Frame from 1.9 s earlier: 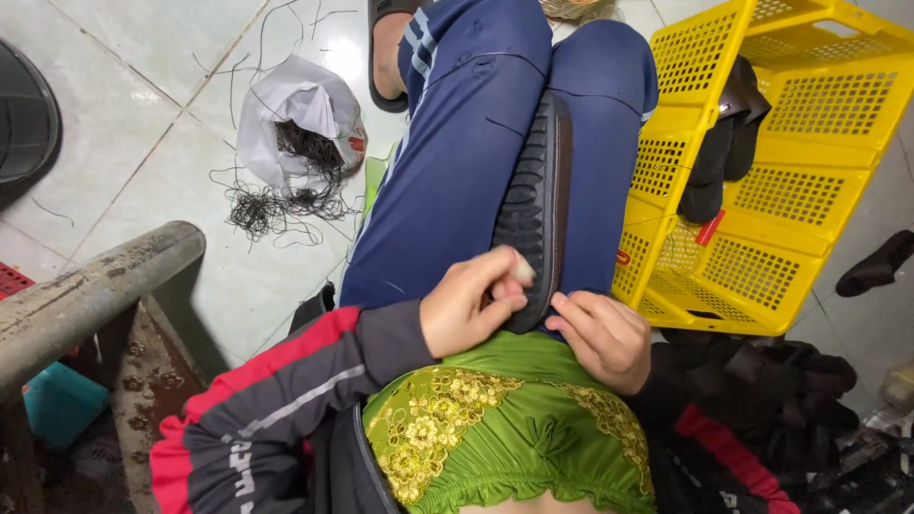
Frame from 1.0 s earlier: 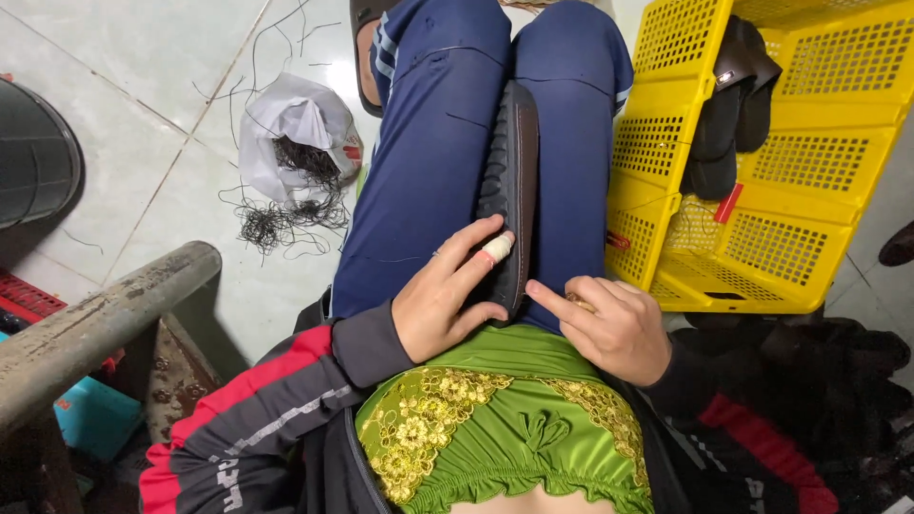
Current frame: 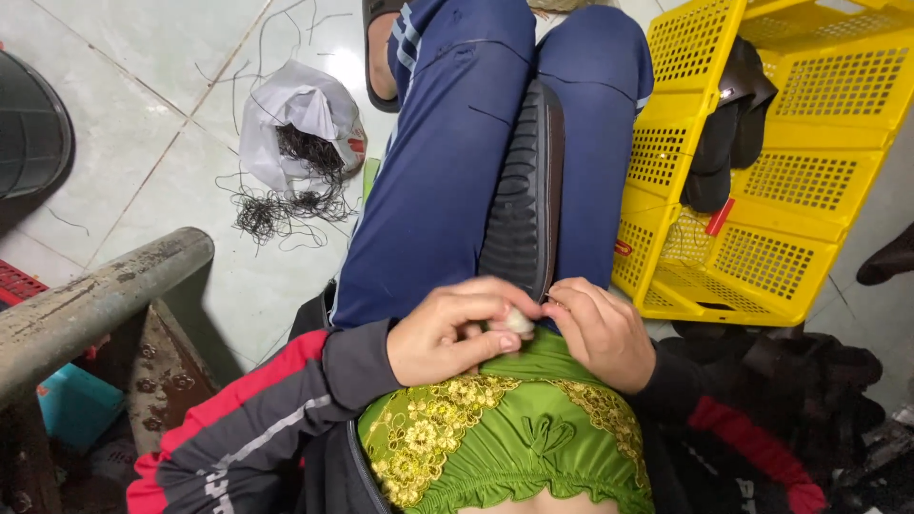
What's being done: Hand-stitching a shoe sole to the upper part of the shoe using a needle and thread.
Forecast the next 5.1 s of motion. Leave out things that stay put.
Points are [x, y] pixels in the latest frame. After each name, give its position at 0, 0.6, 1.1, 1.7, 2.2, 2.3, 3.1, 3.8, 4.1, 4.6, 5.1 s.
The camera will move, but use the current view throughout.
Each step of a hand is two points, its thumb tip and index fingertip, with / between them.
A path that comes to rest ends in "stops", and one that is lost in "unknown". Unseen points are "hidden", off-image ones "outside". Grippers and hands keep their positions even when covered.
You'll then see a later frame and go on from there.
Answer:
black-soled brown sandal: [527, 200] [531, 198] [540, 199] [554, 218] [534, 229] [535, 226] [535, 203] [531, 204] [534, 200] [540, 211] [558, 212]
wooden-handled stitching awl: [550, 300] [549, 310] [549, 317] [586, 343] [582, 336] [585, 314] [589, 310] [592, 308] [603, 328] [601, 335] [598, 342]
black stitching thread: hidden [564, 290] [534, 306] [538, 319] hidden hidden hidden hidden [534, 299] [571, 306] [542, 314]
left hand: [518, 333]/[516, 335] [539, 304]/[557, 265] [524, 320]/[532, 314] [522, 312]/[527, 325] [519, 156]/[539, 212] [496, 156]/[497, 198] [536, 314]/[515, 261] [537, 324]/[521, 289] [540, 314]/[562, 294] [533, 328]/[540, 310] [534, 280]/[549, 304]
right hand: [545, 305]/[551, 289] [634, 323]/[595, 282] [587, 334]/[577, 318] [572, 356]/[556, 319] [575, 330]/[549, 310] [580, 327]/[551, 301] [546, 306]/[539, 290] [579, 309]/[550, 288] [599, 341]/[570, 313] [812, 285]/[804, 273] [576, 349]/[564, 334]

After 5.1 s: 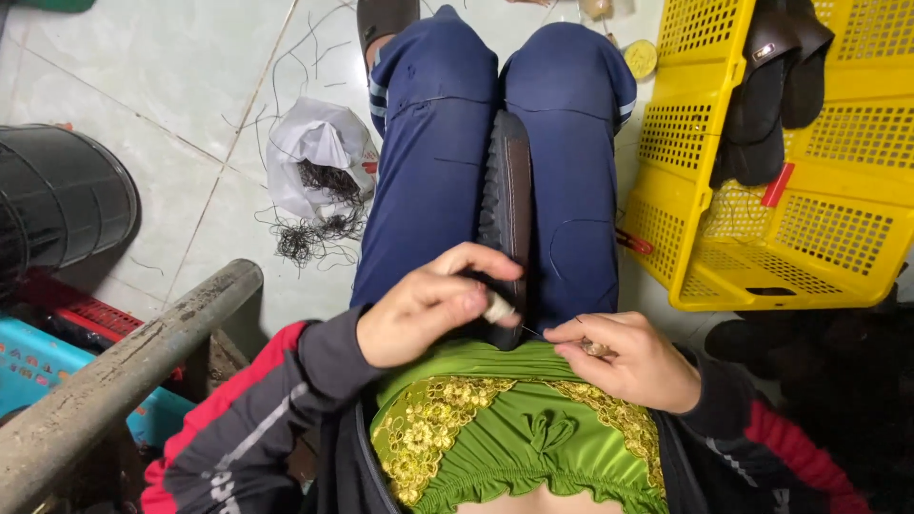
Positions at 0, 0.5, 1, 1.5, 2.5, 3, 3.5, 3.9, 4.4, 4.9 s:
wooden-handled stitching awl: [588, 347] [566, 313] [573, 299] [572, 307] [549, 322] [537, 329] [559, 333] [576, 336] [572, 334] [573, 301]
black stitching thread: [526, 323] [486, 270] [413, 207] [413, 207] [492, 302] [518, 314] [571, 303] [524, 317] [501, 287] hidden
left hand: [485, 304]/[510, 324] [442, 186]/[440, 222] [510, 332]/[495, 249] [510, 334]/[495, 255] [496, 328]/[492, 292] [513, 330]/[520, 318] [511, 335]/[508, 314] [498, 325]/[502, 339] [486, 199]/[502, 241] [508, 325]/[491, 255]
right hand: [565, 357]/[550, 342] [560, 326]/[534, 298] [569, 305]/[521, 295] [566, 312]/[522, 296] [537, 316]/[522, 294] [572, 341]/[545, 314] [831, 250]/[822, 255] [561, 346]/[548, 319] [554, 337]/[534, 309] [572, 308]/[525, 293]

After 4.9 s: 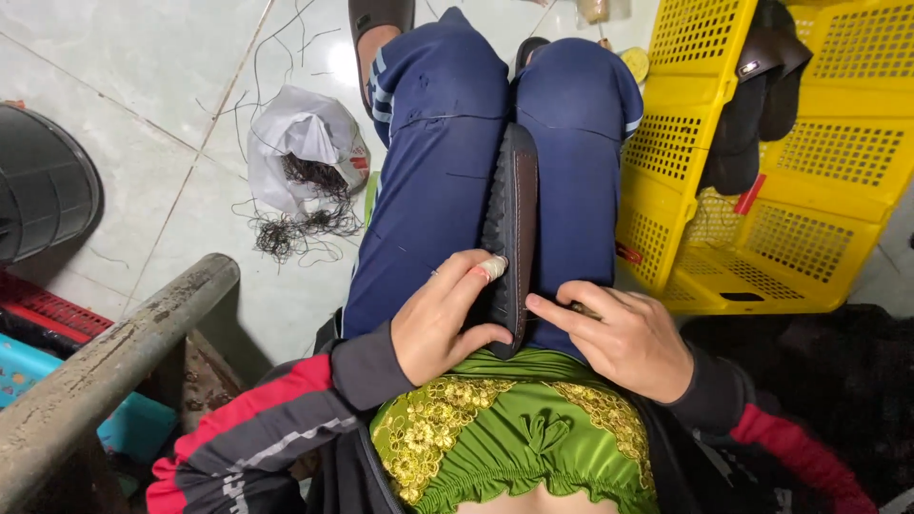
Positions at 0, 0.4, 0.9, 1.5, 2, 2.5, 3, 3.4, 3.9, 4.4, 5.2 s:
black-soled brown sandal: [510, 240] [497, 235] [504, 246] [513, 250] [511, 228] [531, 218] [533, 211] [541, 224] [531, 226] [530, 226] [536, 248]
wooden-handled stitching awl: [577, 308] [568, 321] [558, 336] [567, 346] [542, 312] [550, 317] [558, 322] [564, 326] [565, 313] [580, 320] [604, 332]
black stitching thread: hidden hidden hidden hidden hidden [406, 283] [583, 291] [557, 326] [550, 317] [593, 290] hidden
left hand: [513, 335]/[497, 263] [515, 340]/[493, 281] [512, 350]/[494, 290] [514, 355]/[510, 281] [492, 308]/[467, 302] [515, 305]/[508, 265] [551, 313]/[570, 269] [552, 337]/[526, 352] [539, 334]/[517, 344] [539, 345]/[528, 308] [533, 176]/[556, 219]
right hand: [575, 315]/[529, 300] [545, 321]/[514, 302] [545, 346]/[538, 324] [546, 357]/[547, 335] [543, 330]/[536, 299] [556, 307]/[551, 283] [653, 316]/[616, 282] [586, 329]/[565, 316] [590, 316]/[570, 294] [862, 223]/[845, 218] [573, 330]/[562, 320]

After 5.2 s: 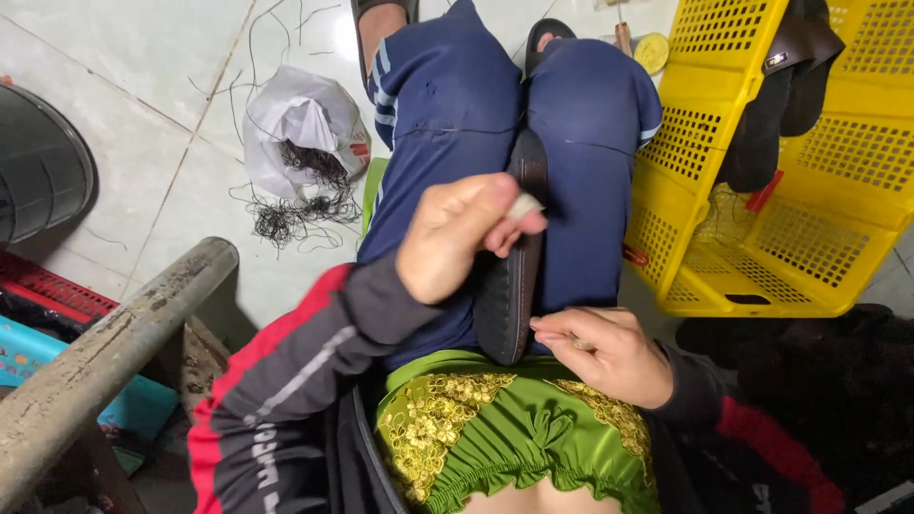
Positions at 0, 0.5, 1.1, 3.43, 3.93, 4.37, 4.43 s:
black-soled brown sandal: [511, 253] [505, 240] [501, 245] hidden hidden [467, 234] [465, 233]
wooden-handled stitching awl: [577, 341] [561, 301] hidden hidden hidden hidden hidden
left hand: [499, 180]/[524, 225] [505, 323]/[484, 266] [510, 345]/[489, 292] unknown
right hand: [546, 338]/[535, 328] [567, 305]/[521, 289] [538, 322]/[517, 306] unknown

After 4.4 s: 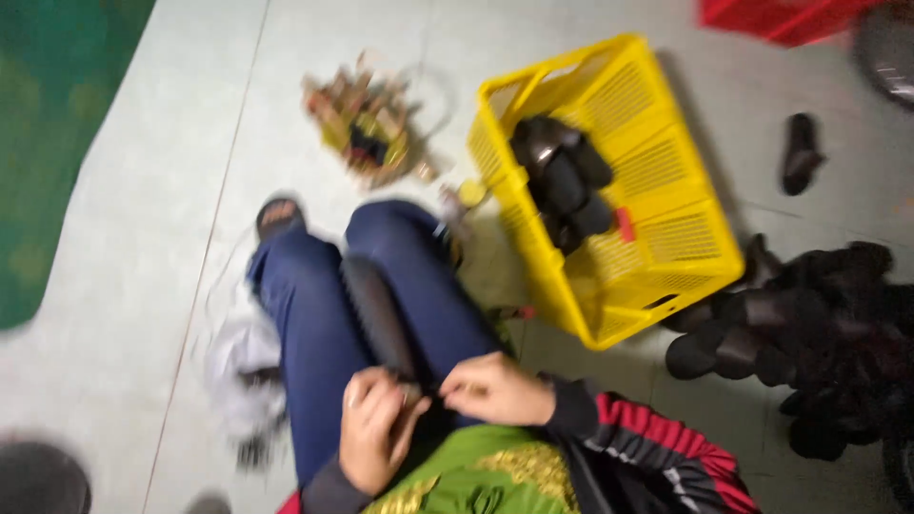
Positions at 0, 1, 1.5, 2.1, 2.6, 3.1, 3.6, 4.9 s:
black-soled brown sandal: [383, 323] [417, 303] [420, 303] [401, 287] [412, 288] [406, 290] [413, 289] [426, 292]
wooden-handled stitching awl: hidden hidden [498, 375] [485, 335] [486, 336] hidden hidden hidden
left hand: [426, 405]/[419, 394] [425, 378]/[411, 380] [392, 292]/[416, 322] [412, 355]/[386, 298] [439, 369]/[405, 299] [436, 376]/[404, 311] [441, 371]/[410, 323] [433, 373]/[416, 337]
right hand: [453, 402]/[451, 396] [632, 259]/[611, 230] [470, 385]/[458, 379] [471, 346]/[439, 332] [485, 340]/[440, 331] [471, 355]/[443, 337] [481, 350]/[446, 332] [453, 351]/[437, 337]

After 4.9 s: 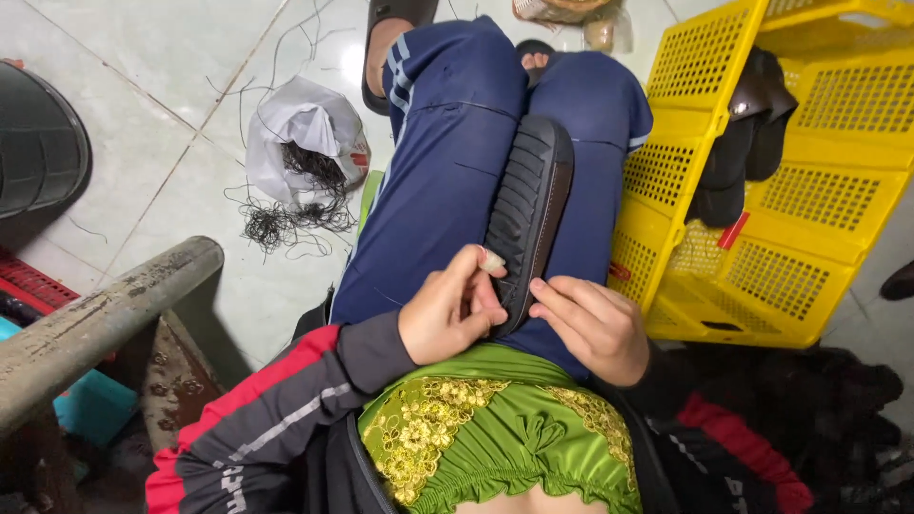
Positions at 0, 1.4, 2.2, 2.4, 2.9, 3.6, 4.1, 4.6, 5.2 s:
wooden-handled stitching awl: hidden [587, 356] [576, 306] [573, 304] hidden hidden [557, 321] [561, 321] [735, 337]
black stitching thread: hidden hidden hidden hidden hidden hidden [544, 316] [535, 307] [521, 317]
left hand: [494, 311]/[495, 268] [526, 292]/[535, 316] [521, 305]/[515, 254] [519, 317]/[506, 258] [520, 316]/[511, 257] [503, 313]/[506, 275] [540, 315]/[535, 315] [532, 330]/[515, 330] [520, 329]/[511, 327]
right hand: [535, 304]/[529, 284] [558, 353]/[549, 342] [571, 309]/[536, 286] [571, 307]/[532, 285] [540, 307]/[523, 286] [549, 312]/[539, 284] [573, 327]/[549, 309] [581, 329]/[574, 309] [718, 340]/[742, 308]

